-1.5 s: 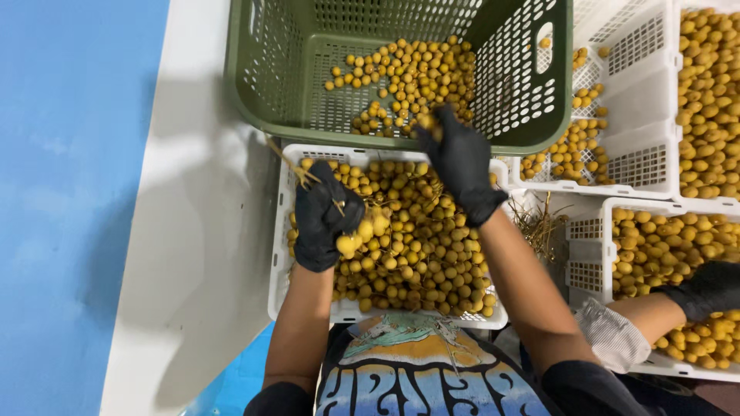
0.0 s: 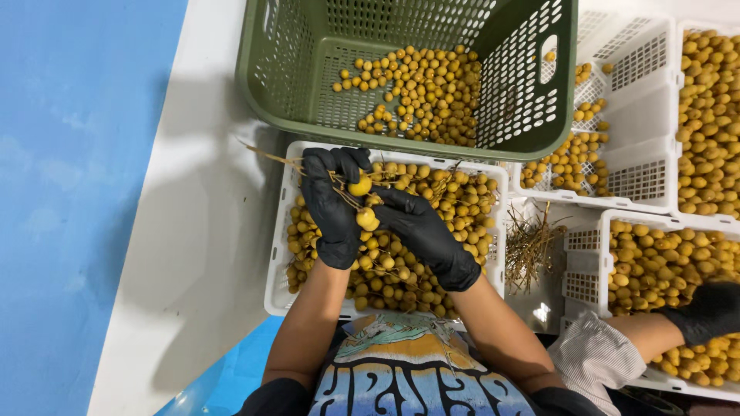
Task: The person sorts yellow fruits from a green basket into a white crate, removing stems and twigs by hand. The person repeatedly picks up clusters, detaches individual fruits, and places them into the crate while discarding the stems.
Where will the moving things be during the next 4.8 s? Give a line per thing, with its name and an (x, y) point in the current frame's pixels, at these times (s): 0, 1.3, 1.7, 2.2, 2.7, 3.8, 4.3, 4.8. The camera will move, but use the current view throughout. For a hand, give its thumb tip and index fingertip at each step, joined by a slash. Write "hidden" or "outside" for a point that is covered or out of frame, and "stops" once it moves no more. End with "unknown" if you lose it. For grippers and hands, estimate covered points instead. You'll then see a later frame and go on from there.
long-stemmed yellow fruit cluster: (345, 193) (338, 181) (339, 185) (336, 181) (349, 201) (537, 240) hidden hidden
small yellow fruit sprig: hidden hidden hidden hidden hidden hidden (446, 171) (429, 185)
left hand: (315, 160)/(337, 174) (293, 162)/(320, 161) (294, 159)/(321, 159) (296, 168)/(323, 157) (321, 186)/(342, 190) (456, 186)/(453, 171) (453, 168)/(449, 167) (427, 184)/(435, 174)
right hand: (379, 208)/(367, 193) (439, 127)/(456, 92) (377, 208)/(368, 189) (413, 171)/(416, 133) (382, 217)/(390, 204) (535, 244)/(559, 228) (503, 240)/(513, 223) (435, 205)/(442, 177)

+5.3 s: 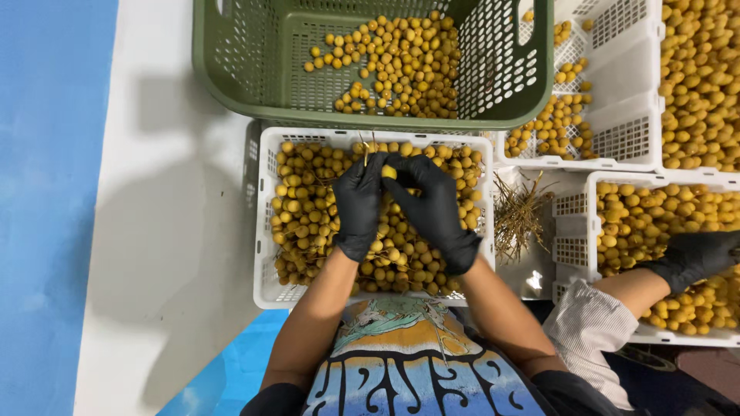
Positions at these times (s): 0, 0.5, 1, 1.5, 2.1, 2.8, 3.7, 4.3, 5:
small yellow fruit sprig: (377, 162) (359, 159) (346, 164) (362, 170) (367, 178) (360, 170) (362, 166) (377, 180) (372, 202)
left hand: (380, 163)/(385, 154) (365, 160)/(373, 153) (320, 140)/(342, 134) (333, 145)/(354, 144) (332, 153)/(354, 157) (318, 144)/(341, 149) (347, 157)/(370, 164) (341, 147)/(361, 154) (372, 200)/(385, 200)
right hand: (388, 182)/(391, 162) (377, 185)/(377, 162) (388, 170)/(382, 138) (379, 185)/(372, 167) (392, 167)/(385, 165) (379, 188)/(375, 172) (406, 167)/(396, 169) (396, 181)/(382, 179) (398, 122)/(404, 132)

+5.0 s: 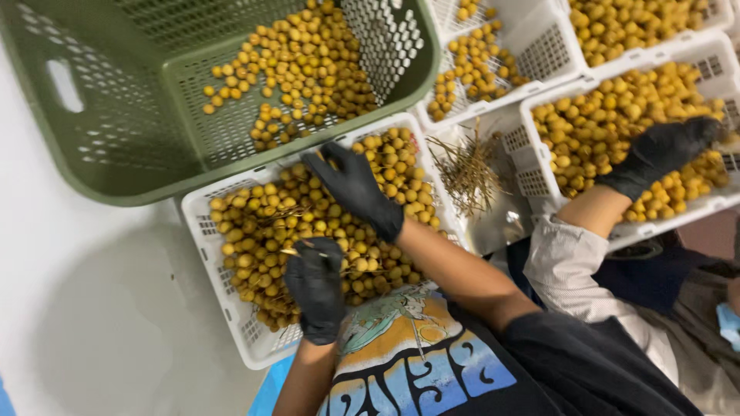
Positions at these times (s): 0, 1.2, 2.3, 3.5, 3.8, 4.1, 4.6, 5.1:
short fruit twig: hidden hidden (345, 212) (322, 215) (328, 218) (336, 227) (319, 224) hidden
left hand: (311, 251)/(324, 245) (306, 266)/(290, 248) (272, 244)/(277, 236) (327, 215)/(328, 204) (342, 221)/(337, 205) (334, 231)/(330, 217) (336, 240)/(341, 229) (353, 274)/(344, 271)
right hand: (308, 160)/(321, 164) (387, 175)/(384, 149) (357, 212)/(350, 209) (354, 215)/(350, 205) (361, 222)/(351, 210) (359, 237)/(354, 231) (336, 195)/(333, 174) (470, 169)/(483, 144)

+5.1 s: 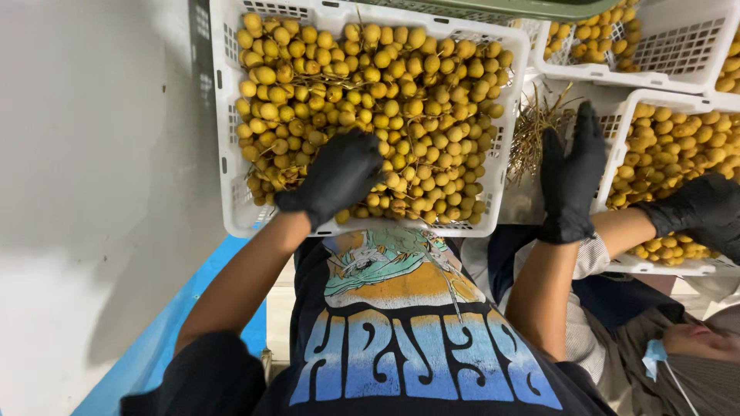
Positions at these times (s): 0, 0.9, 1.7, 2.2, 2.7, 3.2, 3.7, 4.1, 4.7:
forked fruit twig: hidden (382, 192) (365, 139) (370, 161) (379, 108) hidden hidden hidden hidden
large branched yellow fruit cluster: (324, 92) (324, 92) (324, 92) (324, 92) (324, 92) (310, 84) (294, 75) (327, 114) (368, 109)
left hand: (383, 178)/(374, 171) (372, 197)/(380, 175) (379, 156)/(388, 133) (382, 147)/(383, 127) (381, 144)/(380, 120) (302, 114)/(293, 73) (273, 76)/(285, 56) (292, 102)/(308, 82) (374, 121)/(385, 103)
right hand: (549, 129)/(578, 110) (396, 204)/(399, 191) (401, 145)/(386, 154) (394, 154)/(386, 136) (438, 78)/(445, 26) (547, 108)/(564, 86) (510, 107)/(525, 84) (399, 115)/(392, 66) (405, 93)/(407, 68)

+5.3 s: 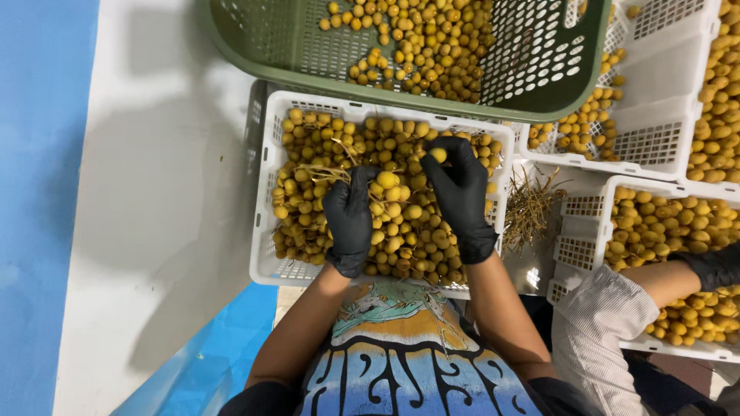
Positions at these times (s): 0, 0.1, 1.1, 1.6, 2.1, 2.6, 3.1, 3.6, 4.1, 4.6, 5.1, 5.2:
large branched yellow fruit cluster: (370, 185) (369, 184) (361, 193) (365, 203) (360, 202) (362, 204) (353, 202) (351, 201) (350, 204) (347, 210) (347, 212) (349, 218)
left hand: (363, 177)/(373, 174) (364, 176)/(372, 173) (343, 172)/(361, 180) (353, 194)/(365, 192) (333, 187)/(355, 190) (343, 197)/(358, 195) (329, 188)/(350, 192) (320, 187)/(342, 191) (325, 187)/(342, 191) (322, 199)/(342, 203) (347, 209)/(359, 213) (335, 207)/(351, 210)
right hand: (423, 162)/(428, 148) (415, 172)/(412, 156) (393, 208)/(384, 185) (393, 206)/(391, 198) (393, 214)/(390, 187) (387, 210)/(394, 191) (388, 232)/(384, 212) (422, 165)/(406, 166) (374, 235)/(370, 205) (392, 218)/(402, 215) (376, 227)/(379, 214) (388, 215)/(395, 207)

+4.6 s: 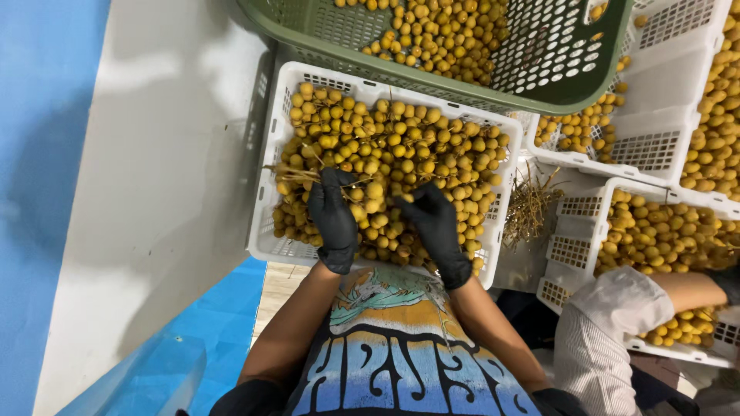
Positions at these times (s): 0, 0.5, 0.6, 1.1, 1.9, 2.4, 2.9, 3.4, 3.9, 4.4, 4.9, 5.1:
large branched yellow fruit cluster: (353, 191) (353, 193) (355, 198) (347, 194) (352, 191) (360, 191) (359, 195) (358, 198) (367, 200) (366, 200) (361, 207) (363, 213)
left hand: (329, 175)/(349, 182) (357, 187)/(367, 193) (345, 184)/(359, 189) (319, 168)/(337, 175) (322, 153)/(337, 159) (328, 165)/(348, 169) (335, 160)/(351, 167) (341, 164)/(363, 165) (342, 163)/(373, 162) (339, 165)/(374, 160) (342, 171)/(353, 189) (346, 173)/(360, 188)
right hand: (399, 201)/(408, 199) (383, 209)/(386, 196) (396, 198)/(403, 190) (382, 225)/(372, 208) (395, 209)/(383, 188) (376, 210)/(376, 191) (463, 119)/(461, 107) (378, 211)/(375, 183) (403, 208)/(392, 183) (405, 190)/(407, 173) (391, 193)/(383, 172) (381, 214)/(375, 195)

